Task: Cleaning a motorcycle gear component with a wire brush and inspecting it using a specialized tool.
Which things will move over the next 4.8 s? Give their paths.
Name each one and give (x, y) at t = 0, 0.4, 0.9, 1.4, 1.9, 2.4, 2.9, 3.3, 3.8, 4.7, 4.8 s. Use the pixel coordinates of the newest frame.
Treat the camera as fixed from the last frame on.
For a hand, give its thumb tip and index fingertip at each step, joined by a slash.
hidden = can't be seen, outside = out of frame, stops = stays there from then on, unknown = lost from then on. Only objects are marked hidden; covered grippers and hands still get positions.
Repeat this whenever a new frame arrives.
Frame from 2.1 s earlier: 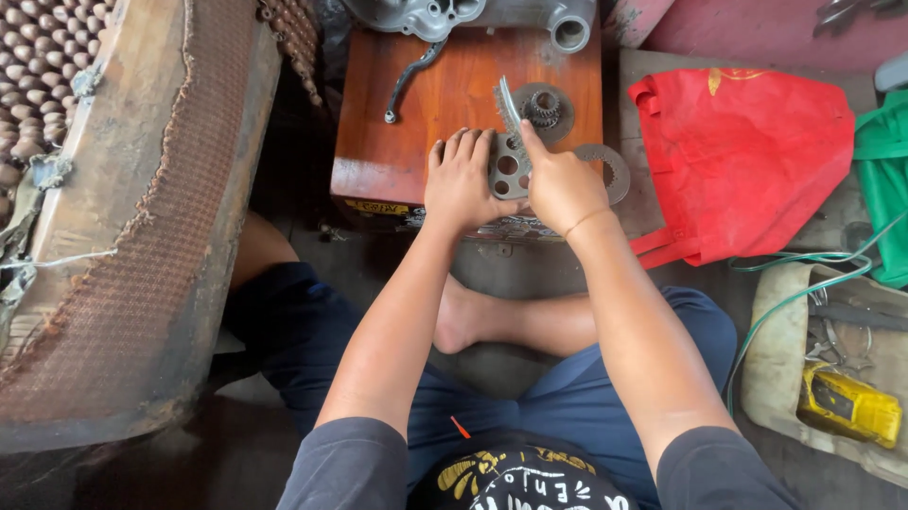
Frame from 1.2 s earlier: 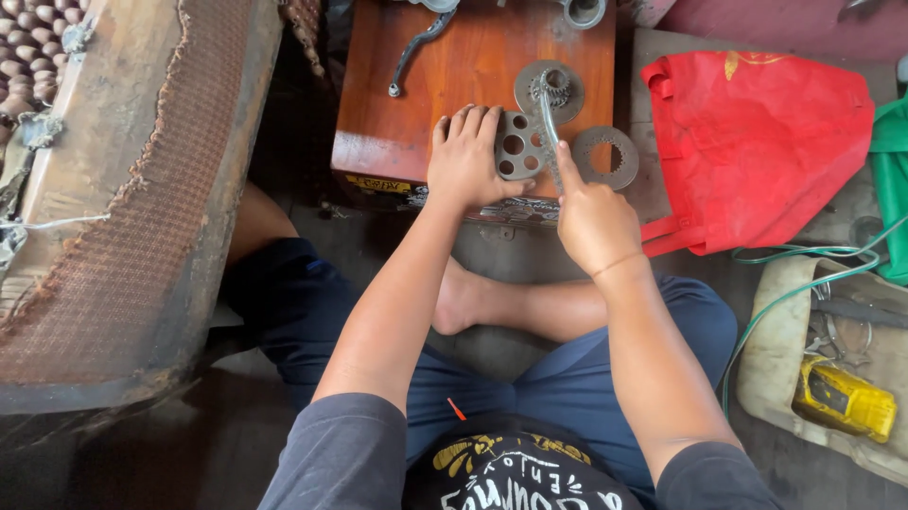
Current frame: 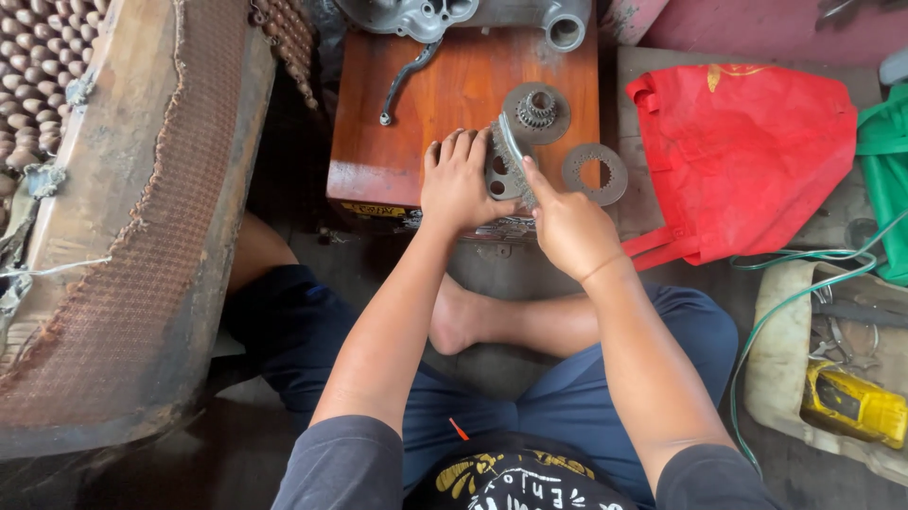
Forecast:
wire brush with red handle: (522, 169) (523, 153) (517, 129) (512, 134) (525, 150) (531, 159) (530, 162) (530, 173) (517, 141) (529, 150) (527, 132)
right hand: (542, 212)/(529, 159) (537, 203)/(530, 151) (531, 175)/(523, 123) (528, 180)/(518, 128) (544, 197)/(533, 143) (548, 209)/(540, 154) (548, 210)/(538, 156) (547, 220)/(536, 164) (532, 186)/(523, 135) (542, 197)/(537, 144) (538, 179)/(535, 126)

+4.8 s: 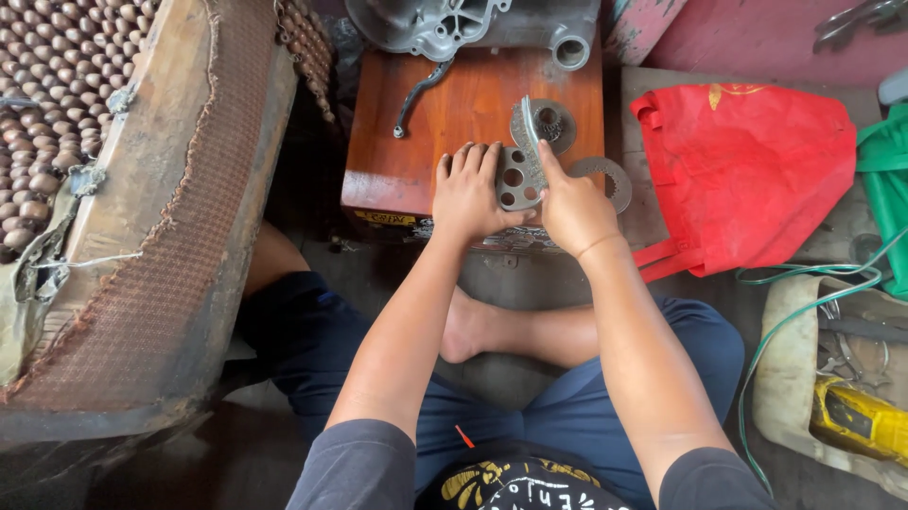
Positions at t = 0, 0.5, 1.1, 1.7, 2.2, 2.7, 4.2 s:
wire brush with red handle: (538, 149) (541, 167) (531, 160) (530, 141) (528, 145) (534, 168) (537, 168)
right hand: (549, 193)/(545, 143) (554, 212)/(549, 161) (546, 204)/(538, 153) (543, 185)/(536, 133) (537, 187)/(533, 138) (551, 212)/(543, 161) (549, 215)/(544, 162)

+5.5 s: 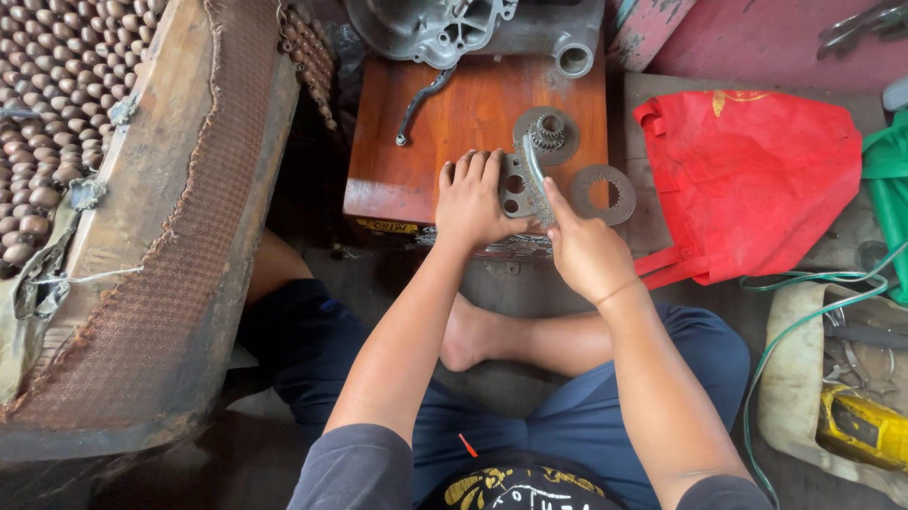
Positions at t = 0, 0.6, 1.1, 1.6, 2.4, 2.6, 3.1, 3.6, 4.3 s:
wire brush with red handle: (543, 188) (537, 185) (539, 195) (529, 175) (533, 178) (536, 193) (529, 169) (525, 165) (538, 174)
right hand: (558, 233)/(551, 183) (552, 232)/(543, 179) (558, 237)/(547, 189) (547, 222)/(538, 172) (554, 217)/(541, 176) (558, 231)/(546, 188) (545, 211)/(536, 165) (544, 210)/(534, 163) (547, 196)/(547, 163)

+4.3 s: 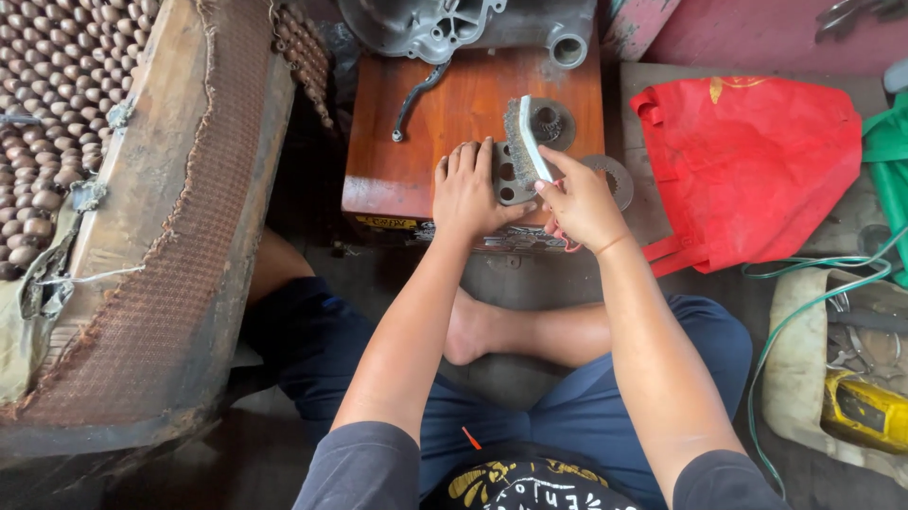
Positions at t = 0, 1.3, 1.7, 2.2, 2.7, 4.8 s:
wire brush with red handle: (535, 162) (558, 203) (550, 180) (541, 175) (538, 172) (542, 152)
round metal clutch hub with holes: (509, 173) (504, 167) (509, 169) (506, 169) (507, 162) (514, 155)
left hand: (530, 209)/(486, 139) (521, 206)/(482, 135) (525, 212)/(489, 138) (522, 212)/(488, 135) (517, 206)/(483, 145) (694, 438)/(679, 355)
right hand: (544, 183)/(544, 150) (562, 235)/(559, 218) (563, 225)/(564, 182) (565, 218)/(561, 186) (559, 216)/(555, 182) (710, 164)/(714, 170)

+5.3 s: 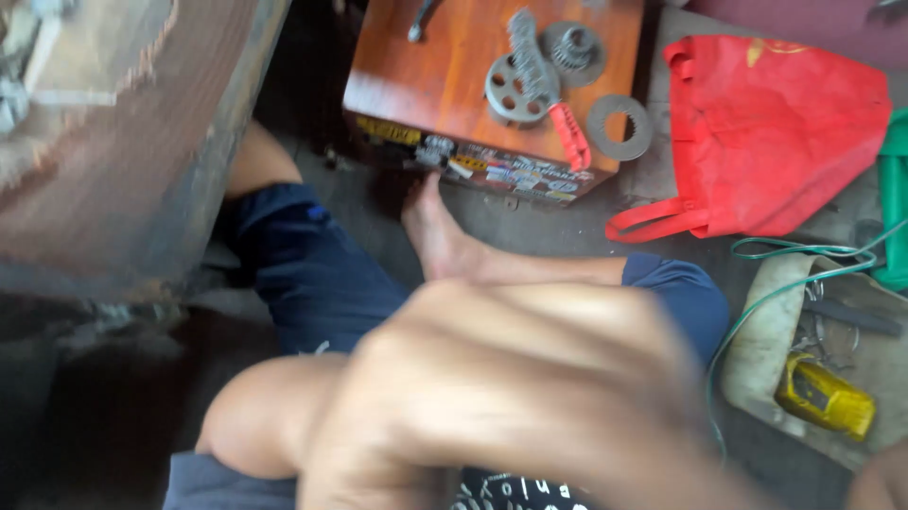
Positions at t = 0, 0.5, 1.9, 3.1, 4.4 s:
wire brush with red handle: (548, 93) (548, 93) (555, 66) (544, 73) (535, 71)
left hand: (520, 385)/(578, 339) (487, 189)/(502, 156) (519, 148)/(492, 69) (519, 150)/(495, 69) (511, 148)/(496, 67)

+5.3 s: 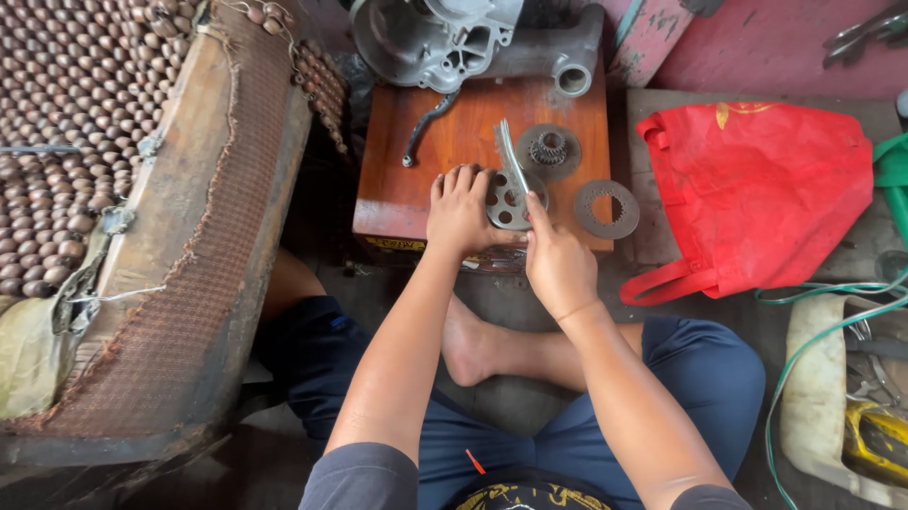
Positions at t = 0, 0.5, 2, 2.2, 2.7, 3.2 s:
wire brush with red handle: (522, 186) (533, 198) (527, 210) (510, 189) (521, 205) (525, 222)
right hand: (534, 237)/(531, 196) (546, 245)/(544, 205) (544, 253)/(537, 212) (527, 234)/(521, 194) (539, 249)/(532, 210) (546, 271)/(538, 229)

